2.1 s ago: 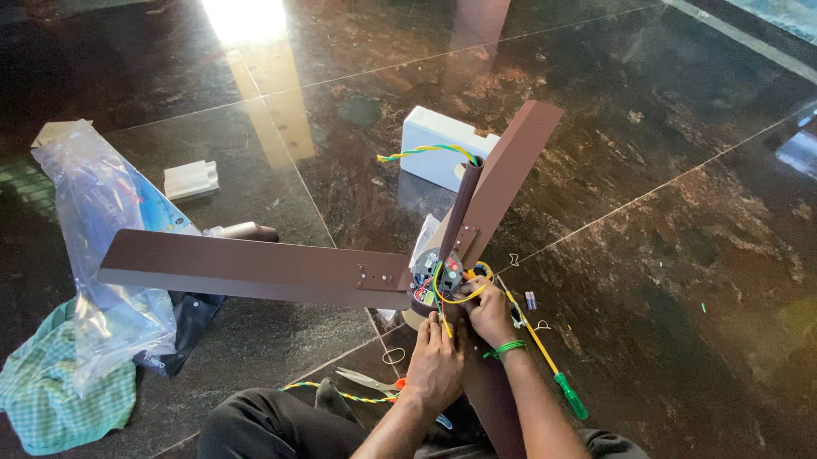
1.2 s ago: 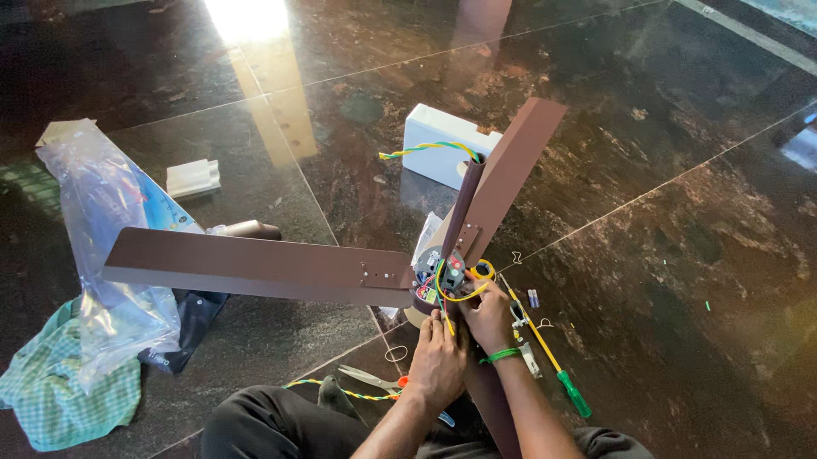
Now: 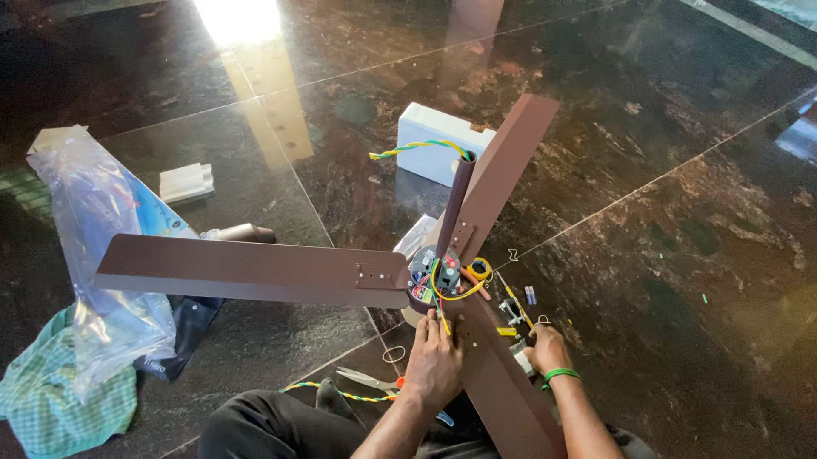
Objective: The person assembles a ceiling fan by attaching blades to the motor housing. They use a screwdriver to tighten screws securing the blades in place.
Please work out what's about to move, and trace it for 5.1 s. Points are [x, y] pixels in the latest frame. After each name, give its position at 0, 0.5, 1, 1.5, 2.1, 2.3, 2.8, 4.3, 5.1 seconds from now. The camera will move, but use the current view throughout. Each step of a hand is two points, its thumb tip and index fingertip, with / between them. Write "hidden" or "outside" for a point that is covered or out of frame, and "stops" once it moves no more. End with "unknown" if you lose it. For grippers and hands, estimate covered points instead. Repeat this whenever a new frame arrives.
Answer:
screwdriver with green handle and yellow shaft: [529, 323] [545, 339] [588, 279] [556, 233] [528, 239] [511, 242] [496, 242] [481, 252] [491, 250]
right hand: [525, 349]/[532, 333] [557, 373]/[576, 351] [608, 255]/[640, 242] [594, 207]/[651, 177] [558, 212]/[604, 182] [535, 219]/[577, 184] [519, 221]/[558, 184] [550, 227]/[506, 204] [531, 234]/[520, 209]

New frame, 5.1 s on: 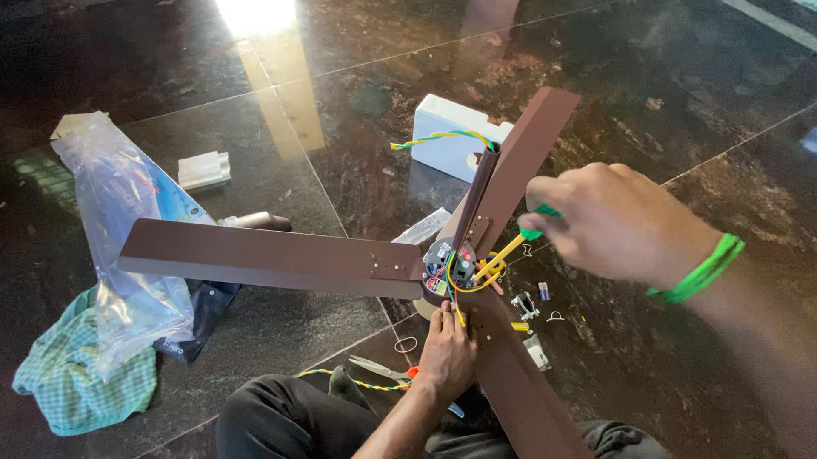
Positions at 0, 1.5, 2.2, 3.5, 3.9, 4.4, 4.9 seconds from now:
screwdriver with green handle and yellow shaft: [514, 242] [513, 250] [514, 246] [498, 233] [504, 237] [506, 227] [505, 228]
right hand: [551, 228]/[540, 203] [543, 241]/[562, 228] [532, 243]/[547, 217] [505, 195]/[526, 170] [522, 181]/[518, 173] [531, 187]/[518, 154] [509, 190]/[507, 175]

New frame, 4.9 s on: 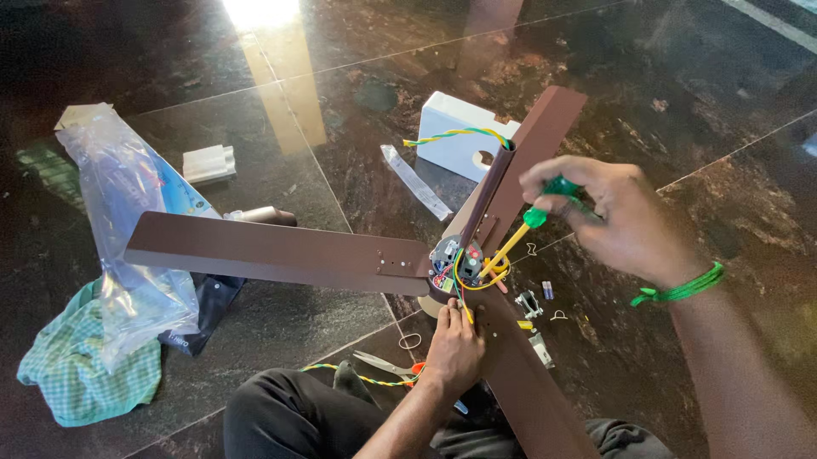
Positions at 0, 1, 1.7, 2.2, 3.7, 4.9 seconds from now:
screwdriver with green handle and yellow shaft: [523, 228] [523, 234] [531, 242] [526, 235] [579, 204] [589, 341]
right hand: [529, 190]/[527, 175] [534, 201]/[575, 196] [536, 203]/[562, 197] [539, 203]/[563, 193] [597, 154]/[622, 155] [525, 337]/[536, 325]

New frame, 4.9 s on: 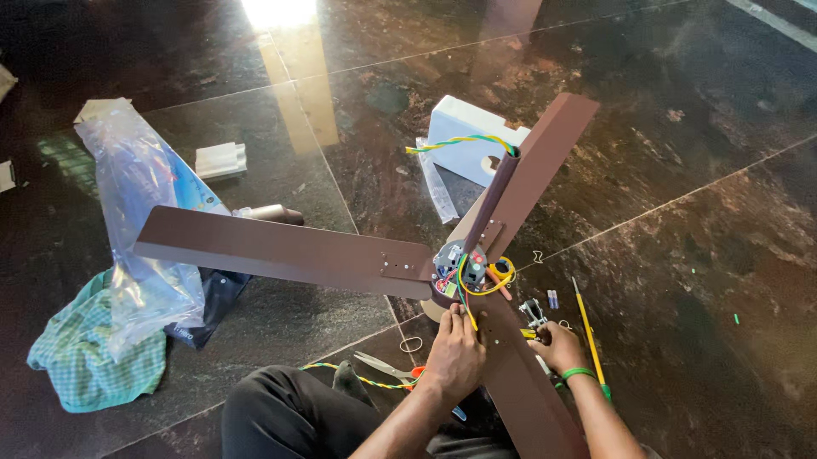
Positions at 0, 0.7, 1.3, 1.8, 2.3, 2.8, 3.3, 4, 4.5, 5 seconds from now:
right hand: [528, 344]/[539, 332] [538, 301]/[541, 301] [481, 316]/[477, 308] [472, 301]/[473, 294] [469, 296]/[474, 283] [469, 301]/[469, 287] stops

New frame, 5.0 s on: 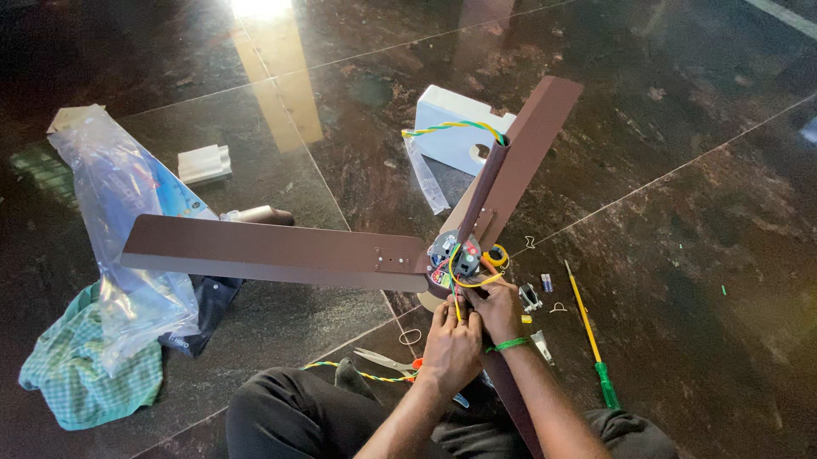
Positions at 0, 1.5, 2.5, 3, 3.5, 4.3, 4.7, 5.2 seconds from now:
screwdriver with green handle and yellow shaft: [588, 333] [588, 333] [586, 333] [601, 310] [698, 262] [553, 233] [555, 221] [528, 223]
left hand: [470, 343]/[465, 319] [457, 295]/[448, 289] [457, 292]/[450, 290] stops
right hand: [464, 290]/[462, 277] [472, 289]/[466, 277] [577, 354]/[617, 339] [600, 331]/[614, 330] [770, 262]/[777, 255] [579, 211]/[607, 181] [581, 192]/[613, 163] [547, 199]/[575, 172]

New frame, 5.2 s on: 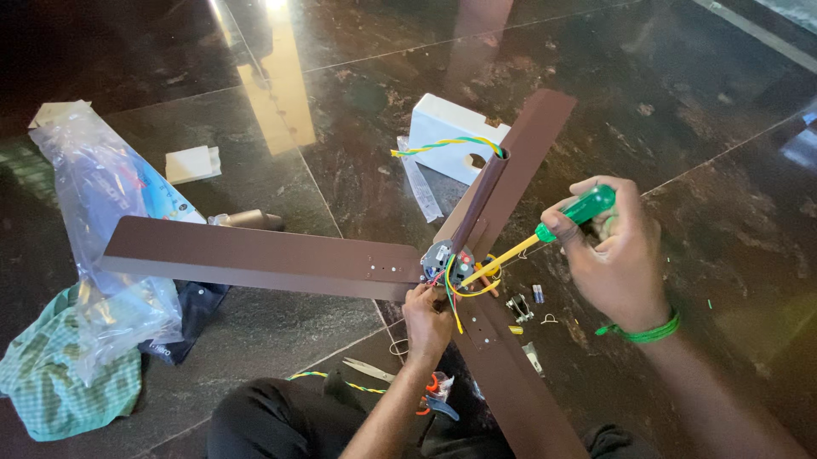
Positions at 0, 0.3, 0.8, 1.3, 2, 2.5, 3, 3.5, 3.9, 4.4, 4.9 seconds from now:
screwdriver with green handle and yellow shaft: [532, 240] [525, 238] [503, 236] [491, 236] [497, 251] [498, 252] [500, 259] [496, 258] [493, 257] [494, 256] [488, 261]
right hand: [549, 214]/[577, 188] [540, 215]/[567, 187] [526, 212]/[521, 170] [496, 204]/[538, 190] [517, 219]/[545, 207] [513, 224]/[551, 221] [526, 245]/[548, 233] [512, 243]/[536, 226] [518, 247]/[510, 232] [526, 242]/[527, 232] [505, 265]/[488, 236]

